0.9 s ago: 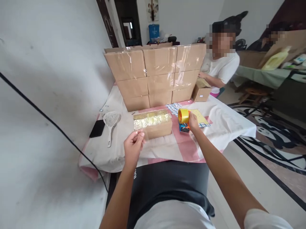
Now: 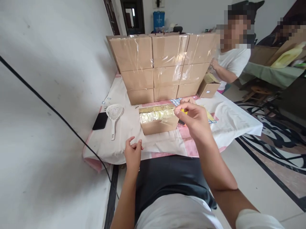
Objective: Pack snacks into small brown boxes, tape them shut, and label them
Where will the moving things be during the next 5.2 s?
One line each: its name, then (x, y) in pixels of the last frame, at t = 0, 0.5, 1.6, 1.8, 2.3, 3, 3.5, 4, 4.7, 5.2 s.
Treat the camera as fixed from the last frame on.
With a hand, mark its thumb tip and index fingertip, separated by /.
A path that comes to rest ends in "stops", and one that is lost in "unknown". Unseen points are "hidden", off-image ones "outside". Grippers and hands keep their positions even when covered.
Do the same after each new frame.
yellow label sheet: (211, 118) (211, 118) (198, 114) (200, 114) (208, 122) (219, 131) (218, 133) (208, 126) (213, 102) (207, 111)
small white label sticker: hidden hidden hidden hidden hidden hidden hidden (183, 130) (180, 130) (176, 130)
left hand: (142, 138)/(136, 135) (151, 125)/(148, 117) (152, 128)/(149, 121) (152, 128)/(148, 121) (198, 134)/(198, 126) (197, 137)/(203, 129) (192, 136)/(196, 132) (181, 130)/(182, 132) (178, 131)/(179, 131) (175, 129)/(176, 131)
right hand: (173, 109)/(174, 112) (148, 105)/(149, 107) (200, 121)/(206, 122) (204, 121)/(208, 122) (209, 130)/(209, 133) (203, 136)/(202, 137) (200, 136)/(198, 141) (215, 133)/(218, 134) (220, 111)/(223, 108) (188, 130)/(187, 127)

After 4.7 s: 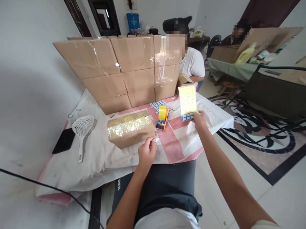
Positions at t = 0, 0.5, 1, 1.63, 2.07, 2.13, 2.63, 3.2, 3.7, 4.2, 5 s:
small brown cardboard box: (131, 129) (131, 129) (129, 129) (128, 129) (128, 129) (128, 129) (127, 130) (131, 139) (214, 151) (206, 124) (197, 97)
yellow label sheet: (188, 102) (185, 112) (185, 112) (185, 112) (185, 112) (185, 112) (185, 112) (185, 112) (185, 112) (174, 117) (179, 116)
small white label sticker: (156, 139) (152, 140) (163, 125) (152, 128) (152, 132) (152, 132) (151, 132) (159, 143) hidden hidden hidden
right hand: (194, 112)/(197, 109) (162, 139)/(160, 136) (165, 128)/(165, 130) (154, 132)/(151, 132) (155, 137)/(151, 132) (154, 138)/(153, 130) (150, 145)/(152, 132) (159, 160)/(163, 142) (222, 164)/(234, 155) unknown

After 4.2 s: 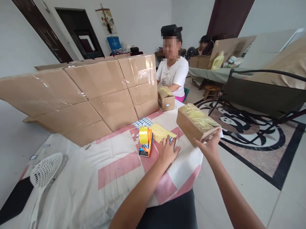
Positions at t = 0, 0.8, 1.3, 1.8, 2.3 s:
small brown cardboard box: (195, 135) (178, 106) stops
small brown cardboard box: hidden (39, 120) (39, 120) (42, 116) (23, 126)
left hand: (180, 146)/(176, 137) (128, 177)/(132, 178) (5, 153)/(12, 147) (50, 120)/(48, 116) (29, 126)/(38, 124)

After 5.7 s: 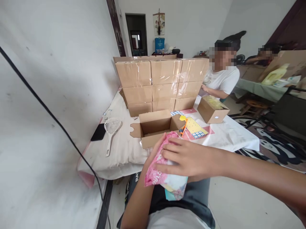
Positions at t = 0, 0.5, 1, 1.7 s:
pink and white snack bag: (166, 169) (153, 124) (150, 131) (150, 132)
right hand: (178, 172)/(155, 164) (156, 132)/(147, 118) (155, 131)/(149, 128) (152, 132)/(150, 130)

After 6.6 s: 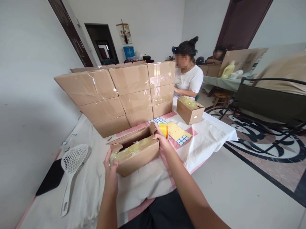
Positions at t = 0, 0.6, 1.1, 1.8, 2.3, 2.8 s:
right hand: (154, 139)/(150, 123) (153, 137)/(149, 136) (153, 137)/(148, 130) (154, 136)/(148, 130) (155, 131)/(148, 138) (156, 133)/(148, 138)

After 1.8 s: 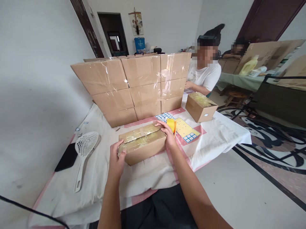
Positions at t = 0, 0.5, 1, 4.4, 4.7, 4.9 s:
tape dispenser with yellow tape: (171, 126) (171, 126) (171, 126) (171, 132) (181, 133) (185, 131)
left hand: (123, 150)/(122, 141) (126, 147)/(126, 142) (146, 147)/(144, 138) (163, 213)/(155, 210) (169, 155)/(174, 152) (182, 129)/(173, 105)
right hand: (162, 130)/(157, 123) (163, 126)/(155, 131) (165, 127)/(156, 132) (173, 127)/(173, 129) (191, 126)/(187, 126) (198, 121)/(189, 119)

